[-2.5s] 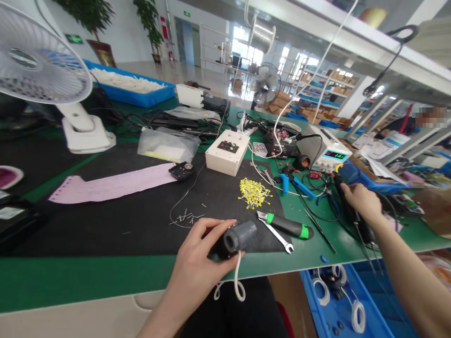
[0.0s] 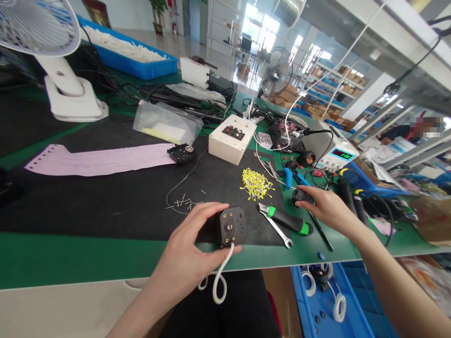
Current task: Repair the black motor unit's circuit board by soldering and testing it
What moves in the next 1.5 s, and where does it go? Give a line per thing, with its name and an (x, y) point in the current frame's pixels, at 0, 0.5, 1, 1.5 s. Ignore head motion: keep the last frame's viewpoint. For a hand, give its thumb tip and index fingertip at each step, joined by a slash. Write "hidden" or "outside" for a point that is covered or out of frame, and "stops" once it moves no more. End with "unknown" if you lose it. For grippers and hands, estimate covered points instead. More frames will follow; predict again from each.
dark gray cylindrical housing: (302, 197) (291, 192) (282, 192) (279, 195)
right hand: (298, 201)/(297, 189) (287, 197)/(287, 183) (279, 197)/(285, 182) (240, 245)/(240, 213)

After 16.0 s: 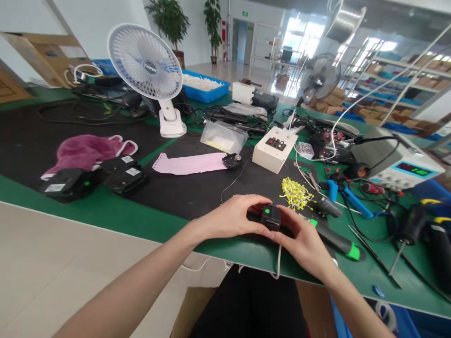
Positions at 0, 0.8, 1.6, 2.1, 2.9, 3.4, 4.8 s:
black motor unit with circuit board and white cable: (276, 219) (280, 218) (282, 215) (285, 215) (286, 215) (285, 215) (289, 218)
black motor housing cover: (266, 215) (258, 206) (250, 202) (254, 202) (256, 200) (254, 196) (253, 193)
left hand: (272, 236)/(276, 205) (265, 225)/(267, 200) (256, 219)/(256, 191) (254, 219)/(254, 189) (256, 217)/(251, 188) (254, 212)/(248, 186) (253, 210)/(245, 184)
right hand: (269, 233)/(273, 208) (274, 233)/(280, 208) (281, 226)/(288, 207) (287, 225)/(294, 207) (285, 226)/(294, 208) (286, 224)/(293, 208) (292, 233)/(292, 208)

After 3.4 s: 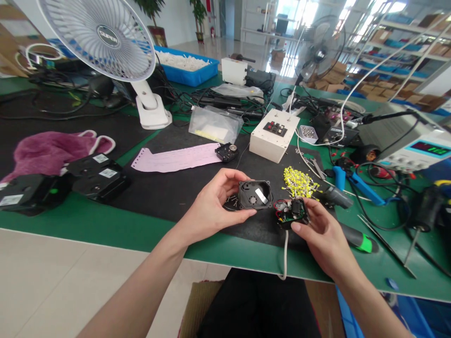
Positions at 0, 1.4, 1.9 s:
black motor unit with circuit board and white cable: (291, 212) (296, 217) (300, 218)
right hand: (293, 223)/(299, 203) (301, 236)/(300, 204) (309, 239)/(302, 204)

